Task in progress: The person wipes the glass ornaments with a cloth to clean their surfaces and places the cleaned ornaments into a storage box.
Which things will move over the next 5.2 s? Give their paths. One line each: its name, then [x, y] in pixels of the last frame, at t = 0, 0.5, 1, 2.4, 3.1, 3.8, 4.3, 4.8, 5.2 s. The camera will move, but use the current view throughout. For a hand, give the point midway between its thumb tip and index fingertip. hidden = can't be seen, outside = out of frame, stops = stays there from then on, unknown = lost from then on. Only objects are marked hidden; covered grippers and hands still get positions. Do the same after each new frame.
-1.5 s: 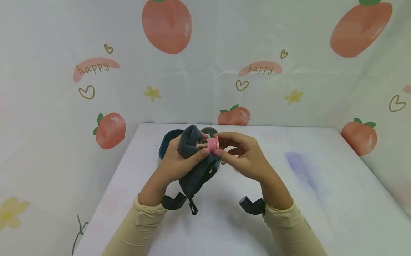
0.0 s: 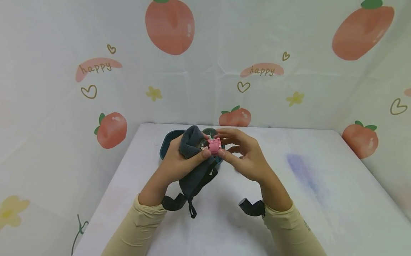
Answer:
small pink-based snow globe: [210, 146] [208, 145] [209, 146] [217, 147] [224, 144] [217, 147] [216, 147] [211, 145] [210, 146]

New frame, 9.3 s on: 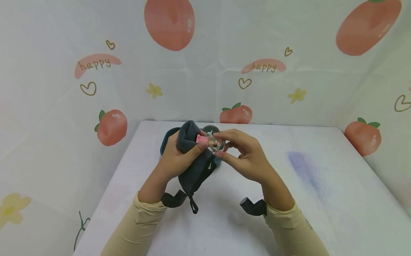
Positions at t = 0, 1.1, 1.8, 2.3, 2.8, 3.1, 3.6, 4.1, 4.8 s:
dark gray cleaning cloth: [193, 159] [193, 160] [169, 147] [159, 144] [156, 143] [157, 144] [159, 145] [161, 147] [166, 148]
small pink-based snow globe: [211, 143] [210, 142] [207, 139] [190, 144] hidden hidden hidden hidden hidden
left hand: [203, 141] [202, 140] [174, 126] [162, 122] [159, 121] [159, 121] [162, 122] [166, 123] [172, 127]
right hand: [214, 148] [213, 148] [210, 142] [180, 144] [175, 151] [176, 153] [180, 154] [208, 148] [238, 159]

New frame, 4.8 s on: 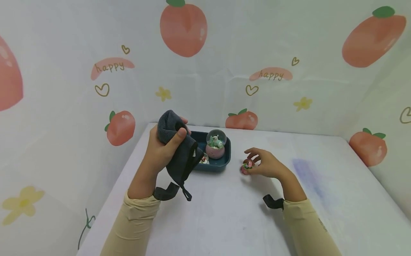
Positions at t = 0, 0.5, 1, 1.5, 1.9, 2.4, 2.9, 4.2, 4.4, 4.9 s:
dark gray cleaning cloth: [179, 148] [180, 149] [180, 149] [183, 151] [190, 154] [200, 160] stops
small pink-based snow globe with pink figurine: [247, 166] [248, 167] [247, 166] [243, 148] [231, 141] [225, 141] [226, 140] [222, 140] stops
left hand: [185, 127] [186, 128] [187, 129] [192, 131] [199, 135] [212, 142] stops
right hand: [243, 163] [246, 170] [246, 170] [245, 152] [234, 145] [219, 147] [221, 146] [222, 145] [221, 149] [221, 143]

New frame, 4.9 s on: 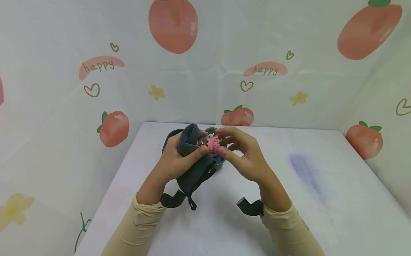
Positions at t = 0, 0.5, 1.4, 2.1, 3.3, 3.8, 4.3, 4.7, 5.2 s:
small pink-based snow globe with pink figurine: [209, 144] [207, 145] [208, 144] [209, 145] [215, 147] [220, 145] [219, 147] [217, 146] [213, 146]

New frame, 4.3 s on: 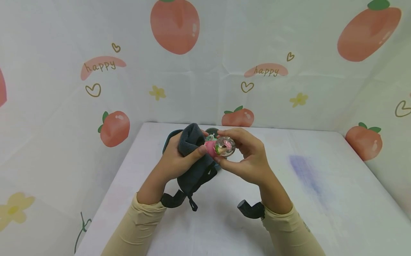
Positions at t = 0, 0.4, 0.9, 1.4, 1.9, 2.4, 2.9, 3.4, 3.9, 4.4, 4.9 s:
small pink-based snow globe with pink figurine: [220, 147] [219, 146] [215, 146] stops

